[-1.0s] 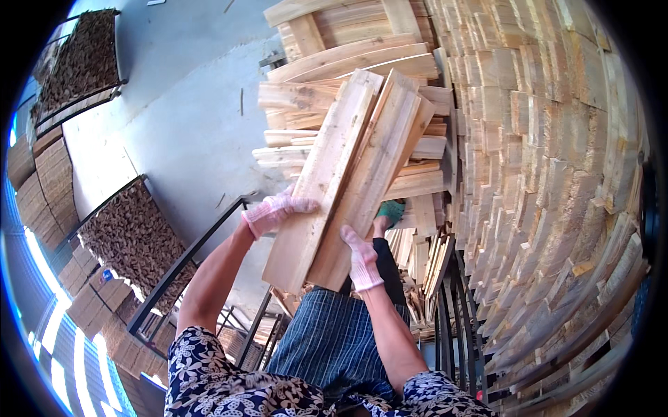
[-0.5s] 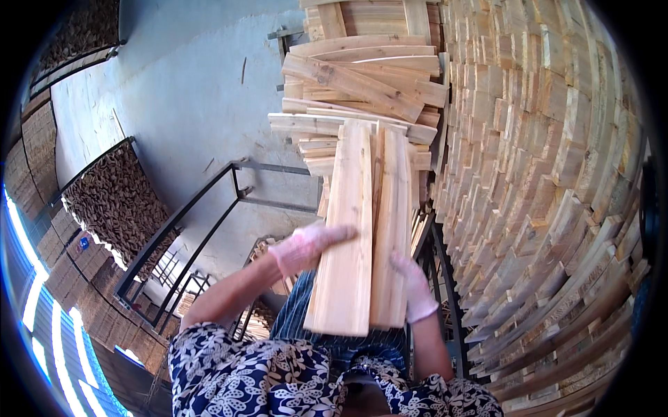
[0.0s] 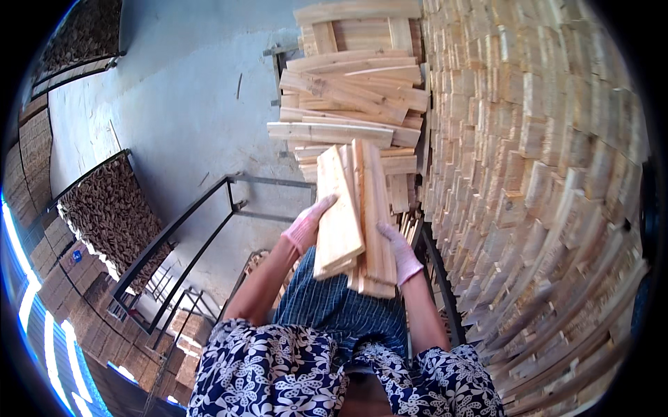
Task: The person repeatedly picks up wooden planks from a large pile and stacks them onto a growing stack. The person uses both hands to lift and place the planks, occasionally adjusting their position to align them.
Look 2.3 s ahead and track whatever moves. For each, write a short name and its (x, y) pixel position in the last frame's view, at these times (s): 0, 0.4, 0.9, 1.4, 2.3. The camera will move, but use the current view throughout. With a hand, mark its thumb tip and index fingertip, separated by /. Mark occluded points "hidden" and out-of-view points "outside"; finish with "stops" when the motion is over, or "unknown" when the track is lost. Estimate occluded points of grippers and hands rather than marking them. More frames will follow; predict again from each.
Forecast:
bundle of wooden planks: (336, 211) (278, 210) hidden (611, 345) (618, 316)
bundle of wooden planks: (374, 217) (352, 211) hidden (561, 388) (541, 376)
left hand: (333, 197)/(340, 201) (253, 222)/(270, 196) unknown
right hand: (379, 224)/(366, 225) (362, 259)/(342, 232) outside/(573, 405) (545, 397)/(557, 381) (562, 370)/(569, 368)

